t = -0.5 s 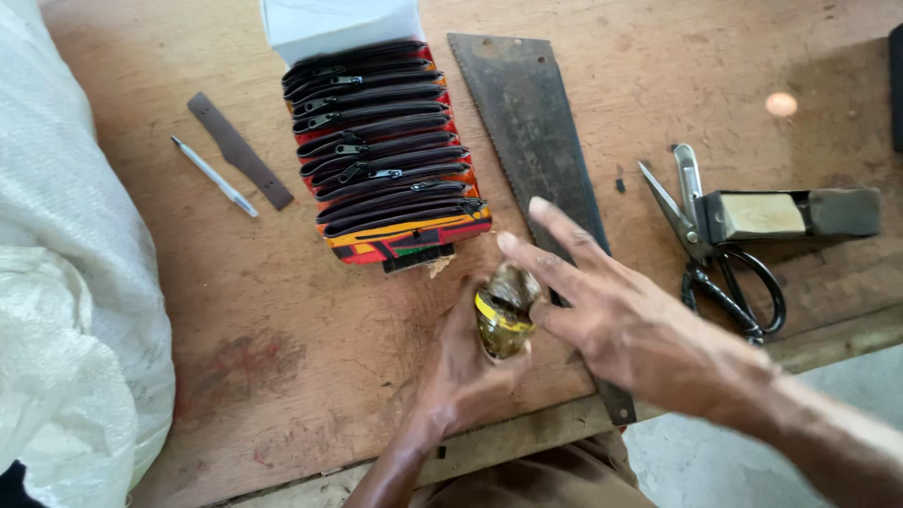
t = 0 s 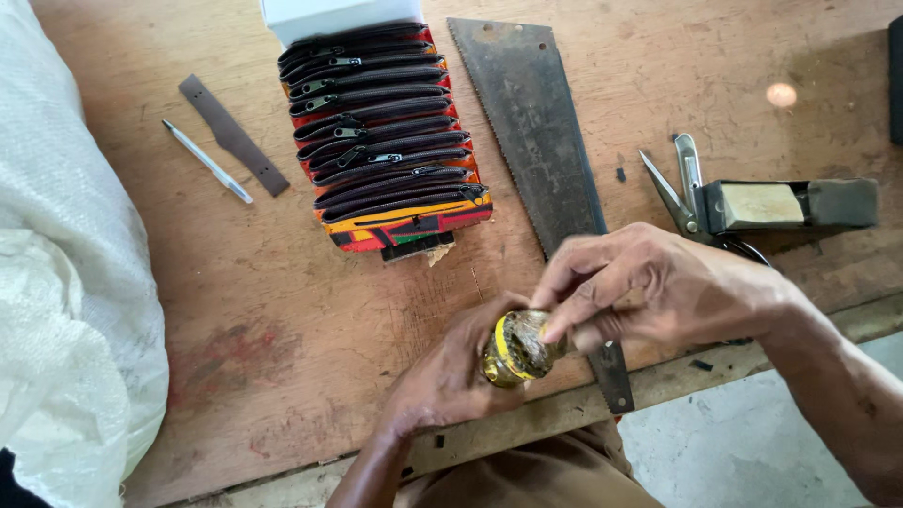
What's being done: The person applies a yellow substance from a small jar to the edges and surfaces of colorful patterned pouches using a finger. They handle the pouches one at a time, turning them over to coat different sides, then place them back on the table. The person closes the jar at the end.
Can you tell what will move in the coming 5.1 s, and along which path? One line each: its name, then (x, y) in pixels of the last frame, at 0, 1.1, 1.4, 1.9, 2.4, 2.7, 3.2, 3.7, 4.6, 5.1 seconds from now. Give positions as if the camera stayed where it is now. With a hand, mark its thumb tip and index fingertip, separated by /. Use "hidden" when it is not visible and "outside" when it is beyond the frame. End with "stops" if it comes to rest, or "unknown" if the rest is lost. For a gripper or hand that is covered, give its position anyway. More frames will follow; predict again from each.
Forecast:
small glue jar with yellow rim: (519, 347) (503, 323) (500, 346) (516, 331) (516, 312) (519, 310) (527, 323) (525, 325) (478, 349) (510, 333)
left hand: (522, 399)/(541, 316) (531, 373)/(500, 280) (509, 398)/(511, 300) (551, 382)/(525, 286) (559, 342)/(519, 271) (560, 341)/(513, 281) (536, 360)/(507, 298) (545, 350)/(514, 293) (478, 367)/(483, 289) (508, 341)/(519, 296)
right hand: (583, 363)/(545, 343) (519, 376)/(523, 346) (540, 401)/(537, 360) (547, 371)/(546, 286) (567, 339)/(556, 294) (580, 336)/(556, 300) (571, 344)/(540, 328) (554, 340)/(559, 343) (609, 277)/(594, 191) (639, 257)/(588, 207)

